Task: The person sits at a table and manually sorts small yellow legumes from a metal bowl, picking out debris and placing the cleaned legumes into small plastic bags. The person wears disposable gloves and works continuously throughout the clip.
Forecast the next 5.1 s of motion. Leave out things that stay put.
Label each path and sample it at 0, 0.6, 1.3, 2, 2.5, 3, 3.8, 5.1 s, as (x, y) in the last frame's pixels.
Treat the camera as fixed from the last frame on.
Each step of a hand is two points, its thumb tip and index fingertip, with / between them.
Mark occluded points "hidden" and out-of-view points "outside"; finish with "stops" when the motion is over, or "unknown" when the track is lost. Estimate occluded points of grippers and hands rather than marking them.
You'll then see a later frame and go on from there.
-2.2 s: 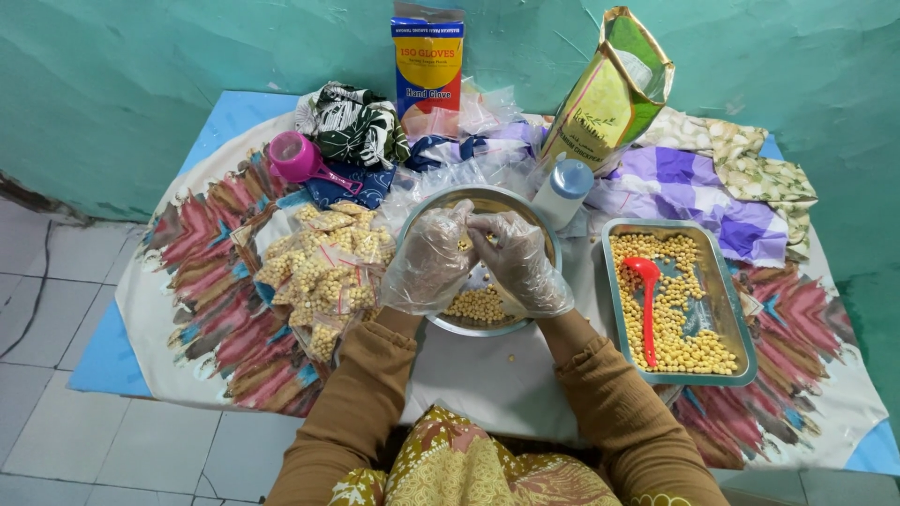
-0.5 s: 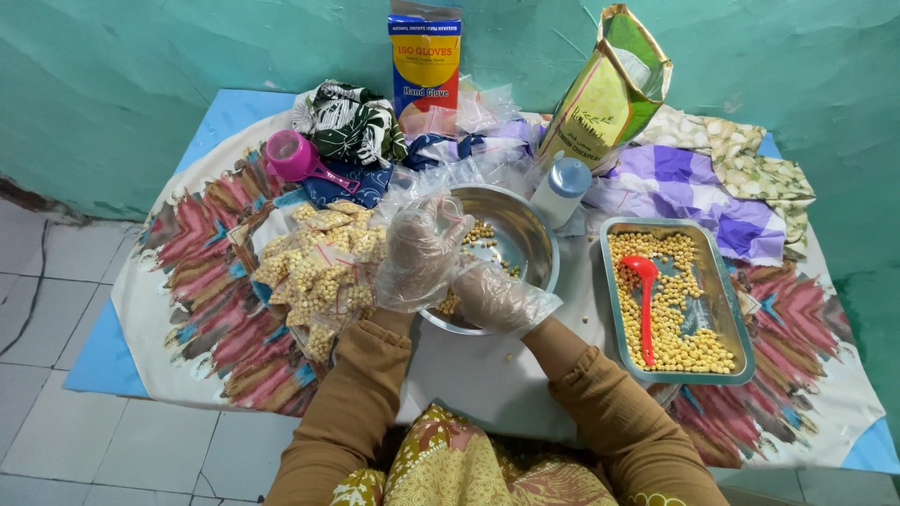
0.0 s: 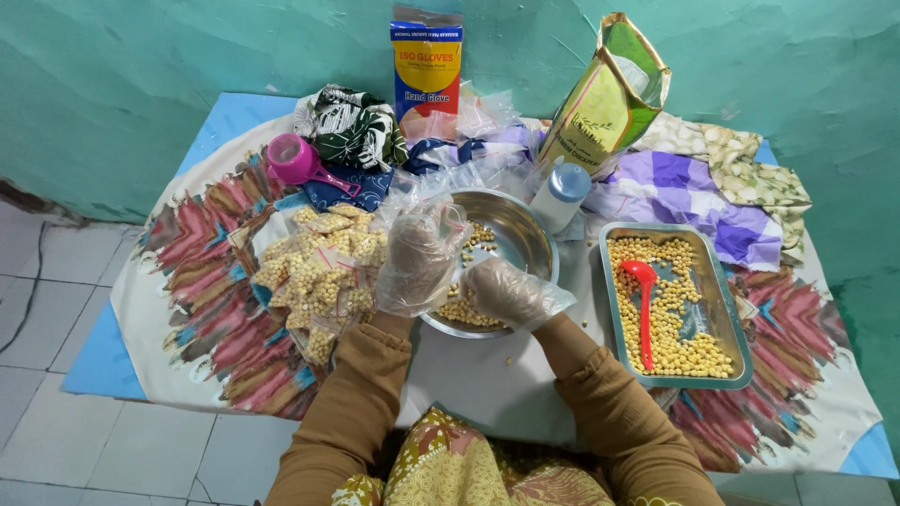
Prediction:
small clear zip bag of yellow legumes: (453, 228) (477, 251) (482, 242) (480, 243) (478, 241) (481, 250) (476, 245) (467, 232)
left hand: (462, 227)/(447, 204) (475, 248)/(468, 245) (481, 262)/(470, 261) (476, 245)/(473, 244) (483, 243)/(483, 237) (491, 243)/(489, 228) (505, 245)/(500, 211) (485, 232)/(486, 220)
right hand: (468, 297)/(458, 297) (484, 245)/(485, 233) (491, 234)/(492, 220) (512, 230)/(497, 217) (517, 230)/(509, 214) (489, 240)/(484, 228) (486, 236)/(487, 207) (493, 265)/(489, 264)

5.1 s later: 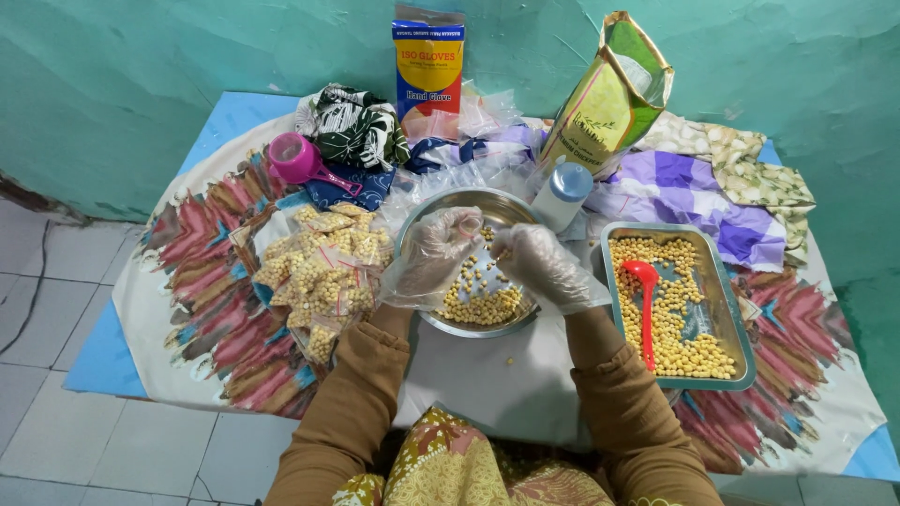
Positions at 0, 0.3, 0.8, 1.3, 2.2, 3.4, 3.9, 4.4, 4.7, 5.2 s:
small clear zip bag of yellow legumes: (465, 231) (476, 251) (480, 252) (479, 249) (481, 248) (456, 231) (474, 248) (475, 250) stops
left hand: (484, 231)/(485, 219) (492, 247)/(492, 242) (492, 256)/(492, 252) (501, 260)/(503, 242) (492, 247)/(496, 239) (473, 219)/(472, 218) (502, 256)/(493, 256) (491, 258)/(486, 257) (507, 249)/(502, 246) (493, 250)/(492, 244)
right hand: (492, 264)/(487, 262) (488, 246)/(488, 235) (482, 254)/(483, 239) (490, 243)/(492, 232) (502, 231)/(489, 220) (473, 287)/(468, 288) (488, 246)/(482, 239) (489, 252)/(480, 242) (481, 255)/(477, 242) (502, 239)/(482, 217)

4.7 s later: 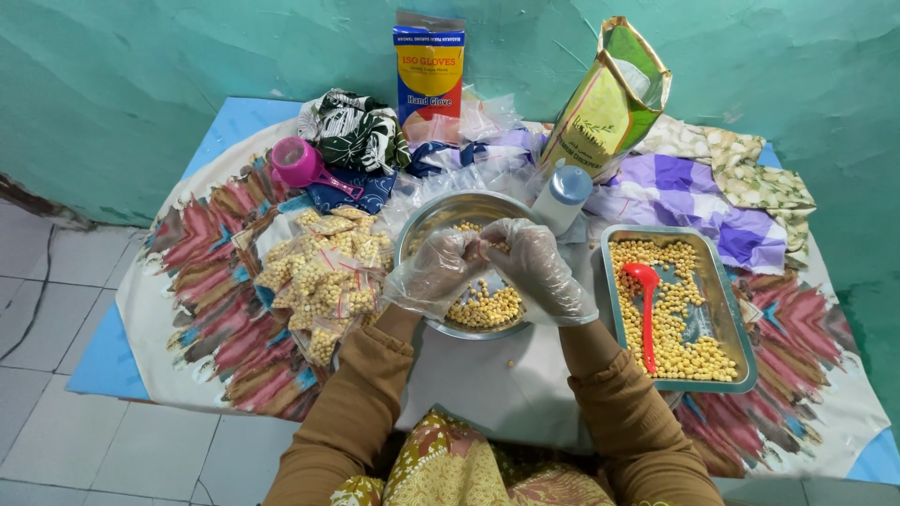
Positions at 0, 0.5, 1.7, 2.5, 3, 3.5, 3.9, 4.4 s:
small clear zip bag of yellow legumes: (472, 252) (477, 248) (475, 243) (450, 219) (456, 220) (468, 241) (478, 248) (479, 252)
left hand: (503, 249)/(499, 246) (489, 249)/(488, 244) (486, 240)/(477, 237) (474, 225)/(458, 209) (478, 220)/(468, 208) (480, 237)/(482, 235) (481, 255)/(477, 262) (491, 269)/(487, 266)
right hand: (474, 252)/(470, 240) (494, 237)/(475, 215) (485, 228)/(484, 218) (475, 319)/(464, 283) (472, 288)/(470, 289) (490, 242)/(491, 232) (488, 247)/(487, 237) (488, 249)/(480, 233)

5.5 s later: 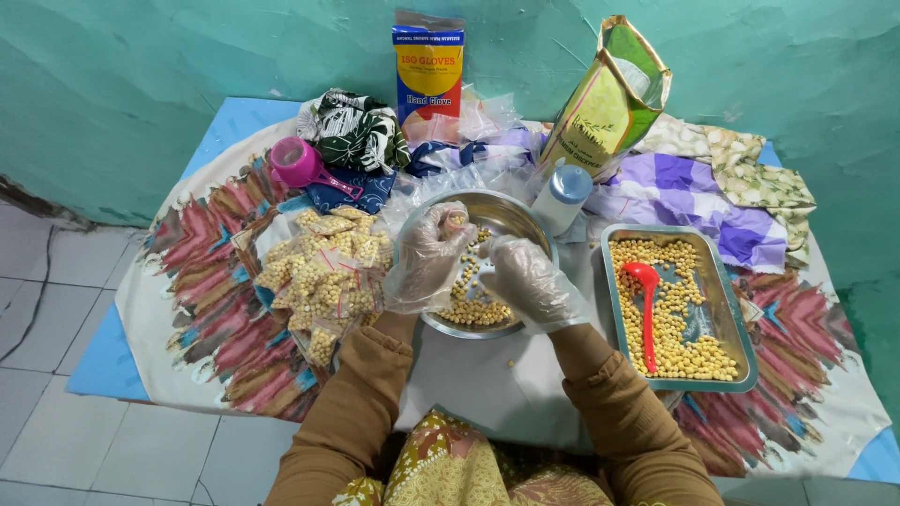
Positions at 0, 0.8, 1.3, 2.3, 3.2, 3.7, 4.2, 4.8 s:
small clear zip bag of yellow legumes: (454, 226) (455, 224) (467, 235) (473, 241) (478, 233) (481, 228) (480, 235) (473, 241)
left hand: (478, 224)/(466, 210) (473, 221)/(464, 205) (492, 241)/(488, 231) (457, 269)/(460, 264) (495, 249)/(490, 237) (499, 245)/(489, 230) (486, 225)/(484, 219) (480, 224)/(481, 222)
right hand: (483, 278)/(481, 261) (475, 300)/(464, 300) (490, 230)/(486, 228) (477, 235)/(474, 232) (489, 230)/(491, 225) (497, 220)/(493, 216) (490, 226)/(488, 225) (476, 244)/(477, 237)

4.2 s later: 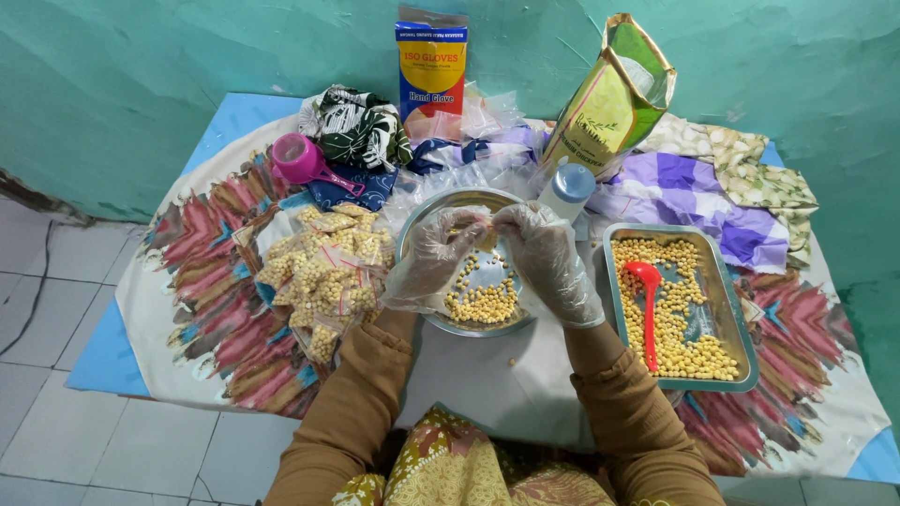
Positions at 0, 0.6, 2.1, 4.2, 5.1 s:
small clear zip bag of yellow legumes: (482, 233) (475, 239) (329, 264) hidden hidden
left hand: (489, 224)/(487, 218) (483, 223)/(483, 220) (332, 264)/(315, 248) (457, 154)/(448, 157) (456, 153)/(454, 149)
right hand: (492, 225)/(491, 223) (478, 243)/(479, 235) (350, 256)/(369, 260) (483, 185)/(477, 175) (475, 164)/(476, 154)

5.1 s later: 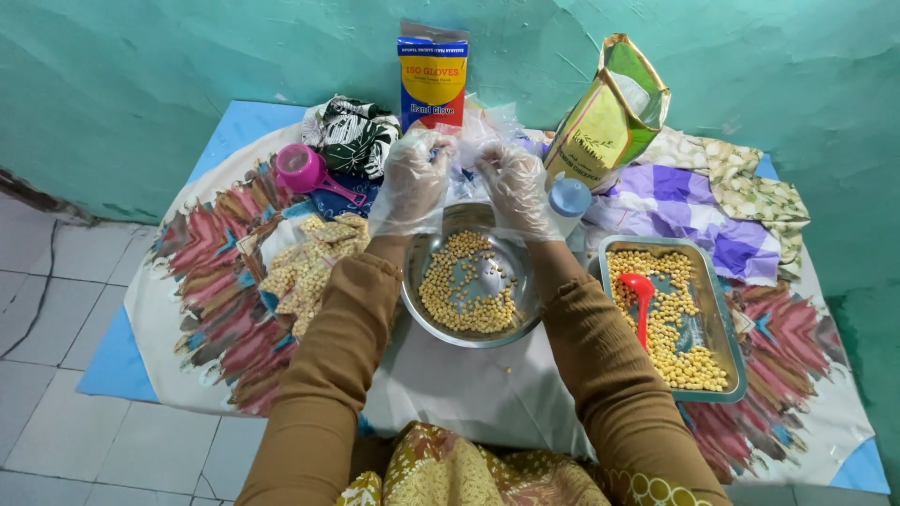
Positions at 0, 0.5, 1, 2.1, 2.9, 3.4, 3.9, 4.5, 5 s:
small empty clear zip bag: (465, 152) (483, 196) (488, 229) (482, 226) (473, 233) (480, 234) (481, 234) (467, 227) (465, 227)
left hand: (455, 150)/(454, 147) (417, 181)/(427, 154) (476, 249)/(480, 210) (487, 239)/(475, 214) (483, 228)/(477, 223) (502, 226)/(492, 219) (496, 238)/(487, 228) (493, 225)/(473, 205) (489, 224)/(472, 204)
right hand: (475, 161)/(476, 152) (498, 199)/(497, 190) (485, 239)/(489, 213) (490, 232)/(493, 207) (478, 240)/(478, 225) (483, 251)/(485, 246) (474, 253)/(483, 252) (494, 262)/(499, 235) (475, 326)/(472, 290)

